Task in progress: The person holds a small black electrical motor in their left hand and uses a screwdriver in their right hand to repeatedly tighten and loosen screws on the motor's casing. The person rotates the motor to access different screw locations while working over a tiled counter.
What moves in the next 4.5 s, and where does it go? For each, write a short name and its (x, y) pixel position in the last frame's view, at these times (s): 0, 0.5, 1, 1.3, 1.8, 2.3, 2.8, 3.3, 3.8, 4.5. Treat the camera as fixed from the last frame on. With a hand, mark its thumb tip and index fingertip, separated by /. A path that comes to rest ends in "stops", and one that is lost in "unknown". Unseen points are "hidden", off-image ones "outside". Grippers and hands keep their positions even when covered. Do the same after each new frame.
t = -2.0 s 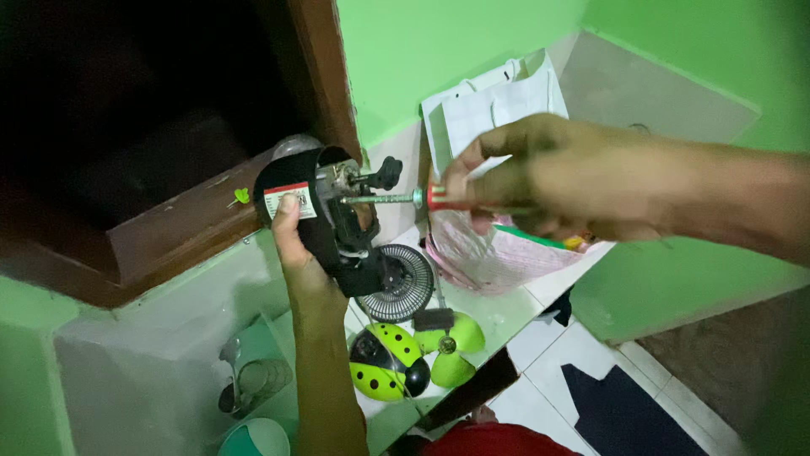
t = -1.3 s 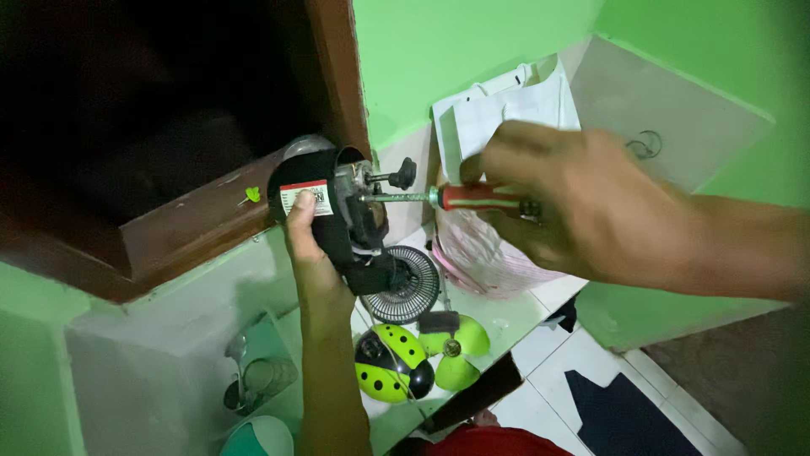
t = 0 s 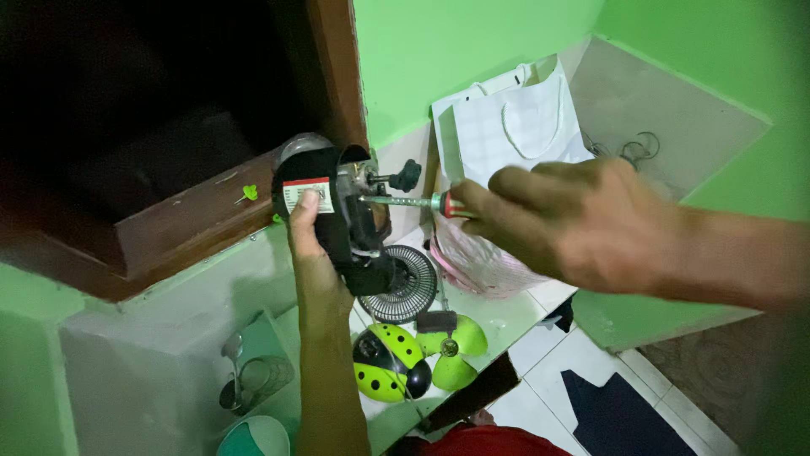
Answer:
small black fan motor: (335, 212) (322, 215) (319, 216) (324, 219) (332, 216) (326, 216) (327, 217) (334, 222) (325, 217) (317, 215)
red-and-white striped screwdriver: (448, 204) (424, 200) (422, 199) (432, 202) (438, 207) (432, 203) (440, 202) (433, 208) (438, 210) (420, 196)
left hand: (307, 193)/(338, 189) (288, 200)/(328, 193) (284, 200)/(324, 189) (294, 201)/(330, 192) (307, 202)/(324, 186) (294, 199)/(340, 197) (296, 199)/(332, 189) (306, 202)/(340, 194) (297, 200)/(319, 190) (288, 199)/(320, 190)
right hand: (496, 223)/(464, 189) (494, 208)/(443, 188) (482, 221)/(449, 191) (475, 224)/(460, 202) (465, 226)/(454, 202) (486, 210)/(447, 176) (503, 211)/(461, 188) (488, 234)/(454, 198) (471, 235)/(453, 192) (493, 208)/(443, 182)

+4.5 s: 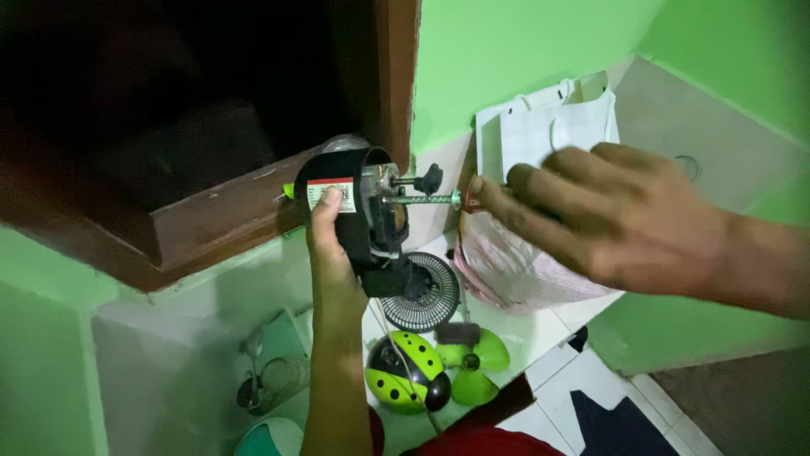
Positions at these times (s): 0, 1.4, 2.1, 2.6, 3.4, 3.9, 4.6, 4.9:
small black fan motor: (356, 210) (373, 209) (367, 213) (375, 213) (363, 213) (365, 213) (370, 216) (377, 216)
red-and-white striped screwdriver: (466, 200) (482, 206) (478, 210) (494, 203) (482, 211) (477, 209) (475, 216) (483, 212)
left hand: (329, 192)/(360, 186) (348, 191)/(372, 186) (337, 192)/(373, 184) (354, 192)/(377, 187) (333, 195)/(363, 183) (340, 197)/(377, 192) (338, 194)/(391, 197) (348, 198)/(387, 194)
right hand: (540, 217)/(492, 187) (524, 228)/(517, 203) (501, 192)/(503, 209) (511, 218)/(493, 212) (512, 245)/(494, 197) (523, 234)/(513, 211) (521, 239)/(498, 205) (536, 229)/(496, 196)

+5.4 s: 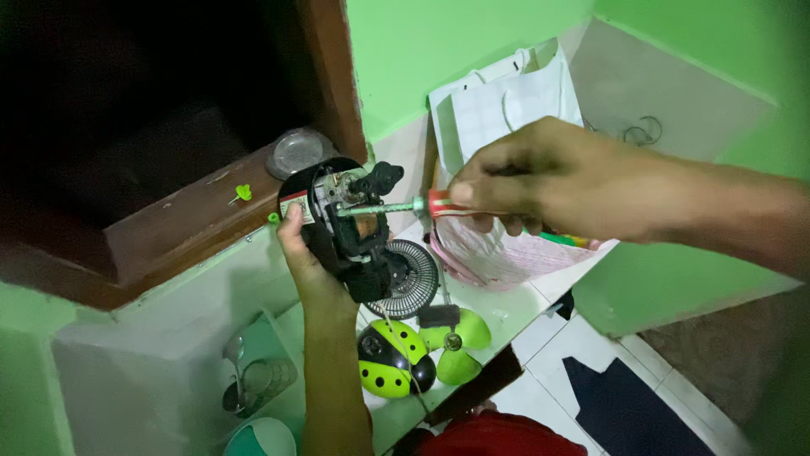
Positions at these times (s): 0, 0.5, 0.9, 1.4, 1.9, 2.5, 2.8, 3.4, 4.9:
small black fan motor: (337, 222) (342, 229) (345, 236) (368, 233) (390, 232) (387, 240) (388, 236) (426, 238) (455, 245)
red-and-white striped screwdriver: (437, 204) (450, 155) (409, 201) (450, 188) (494, 180) (531, 197) (531, 192) (549, 162) (532, 204)
left hand: (288, 207)/(344, 190) (270, 224)/(349, 191) (277, 240)/(328, 193) (313, 223)/(369, 186) (348, 233)/(376, 204) (372, 261)/(356, 227) (362, 246)/(368, 216) (361, 222)/(412, 192) (392, 219)/(447, 200)
right hand: (454, 197)/(467, 214) (467, 175)/(446, 171) (377, 233)/(375, 176) (424, 242)/(414, 214) (475, 229)/(466, 175) (490, 240)/(491, 188) (487, 237)/(484, 180) (536, 197)/(544, 144) (487, 245)/(485, 198)

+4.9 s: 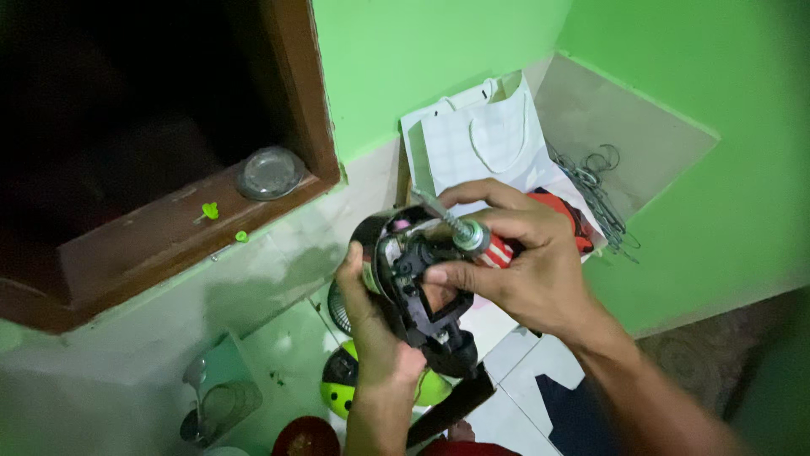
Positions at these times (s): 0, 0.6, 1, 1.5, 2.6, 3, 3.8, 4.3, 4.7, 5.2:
small black fan motor: (408, 276) (400, 269) (382, 269) (306, 316) (195, 361) (195, 360) (209, 348) (212, 346) (221, 339) (226, 336)
red-and-white striped screwdriver: (478, 239) (480, 233) (451, 212) (344, 268) (244, 331) (243, 333) (258, 328) (262, 322) hidden hidden
long metal screw: (224, 248) (224, 248) (224, 248) hidden hidden hidden hidden (202, 296) (180, 310) (183, 305)
left hand: (347, 248)/(405, 228) (355, 250)/(398, 227) (336, 255)/(376, 230) (237, 323)/(293, 269) (127, 395)/(178, 340) (124, 393)/(176, 338) (142, 377)/(187, 330) (148, 367)/(200, 314) (150, 357)/(193, 312) (163, 356)/(207, 316)
right hand: (435, 280)/(433, 233) (436, 278)/(442, 240) (440, 255)/(438, 209) (356, 282)/(331, 258) (225, 258)/(211, 255) (214, 267)/(206, 262) (240, 264)/(221, 260) (214, 293)/(207, 282) (201, 309)/(183, 300) (216, 309)/(187, 299)

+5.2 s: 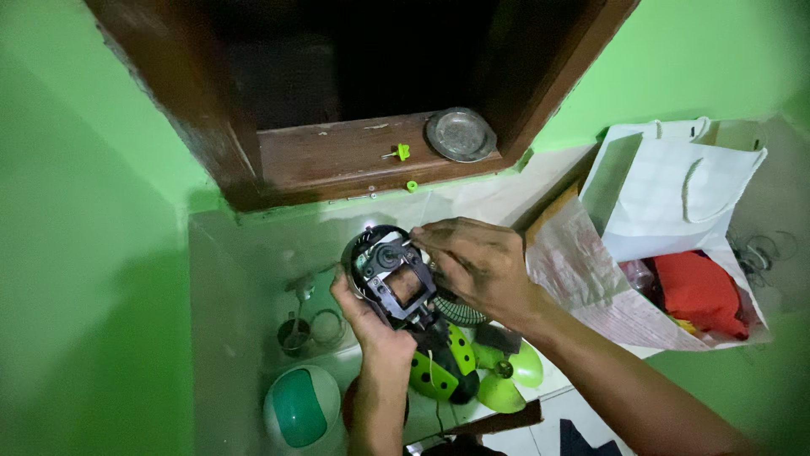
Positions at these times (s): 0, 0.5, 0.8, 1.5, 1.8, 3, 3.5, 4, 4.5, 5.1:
small black fan motor: (391, 275) (388, 278) (387, 279) (383, 273) (383, 272) (389, 275) (410, 275) (424, 277) stops
red-and-white striped screwdriver: hidden hidden hidden (468, 221) (515, 247) (535, 240) (543, 247) (512, 261) (564, 219) (560, 259)
long metal screw: (409, 242) hidden hidden hidden (404, 244) (421, 245) hidden hidden hidden (456, 247)
left hand: (336, 271)/(378, 248) (335, 273)/(378, 246) (330, 276)/(371, 251) (319, 272)/(365, 233) (320, 272)/(366, 238) (338, 270)/(370, 235) (366, 275)/(396, 240) (387, 273)/(416, 245) (388, 272)/(420, 247) (370, 265)/(406, 234)
right hand: (432, 256)/(416, 238) (429, 265)/(411, 243) (430, 263)/(401, 242) (496, 259)/(481, 221) (565, 279)/(545, 243) (594, 276)/(556, 224) (483, 273)/(490, 242) (499, 278)/(483, 252) (519, 234)/(525, 250) (575, 288)/(576, 254)

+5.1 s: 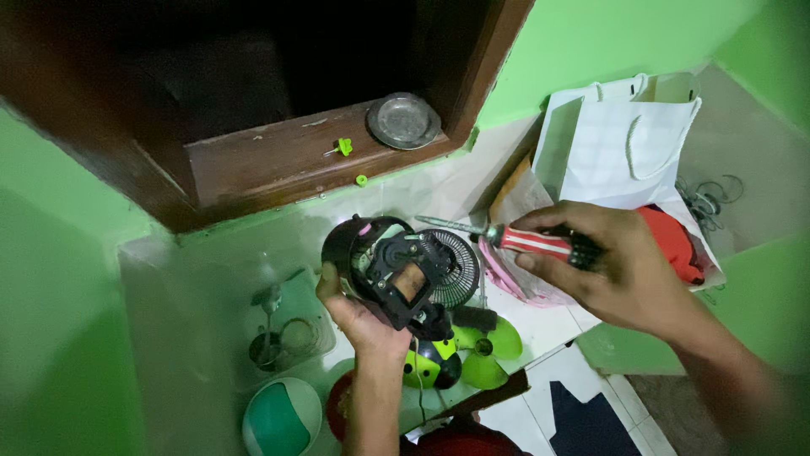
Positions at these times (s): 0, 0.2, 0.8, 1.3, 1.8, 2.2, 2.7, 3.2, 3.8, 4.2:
small black fan motor: (383, 269) (385, 269) (381, 268) (380, 271) (380, 271) (383, 268) (385, 266) (389, 268) (404, 269) (408, 268)
red-and-white striped screwdriver: (509, 237) (527, 248) (531, 247) (536, 227) (537, 226) (526, 226) (514, 221) (511, 231) (496, 204) (488, 210)
left hand: (323, 267)/(358, 231) (326, 266)/(358, 228) (327, 268)/(366, 229) (329, 271)/(361, 229) (330, 272)/(364, 231) (333, 271)/(360, 237) (334, 267)/(364, 233) (334, 264)/(368, 231) (343, 255)/(384, 232) (348, 254)/(386, 232)
right hand: (526, 263)/(523, 229) (548, 275)/(539, 240) (562, 276)/(543, 240) (595, 241)/(595, 210) (594, 234)/(609, 195) (593, 247)/(625, 190) (570, 255)/(590, 216) (558, 257)/(573, 211) (547, 219)/(569, 146) (526, 229)/(546, 163)

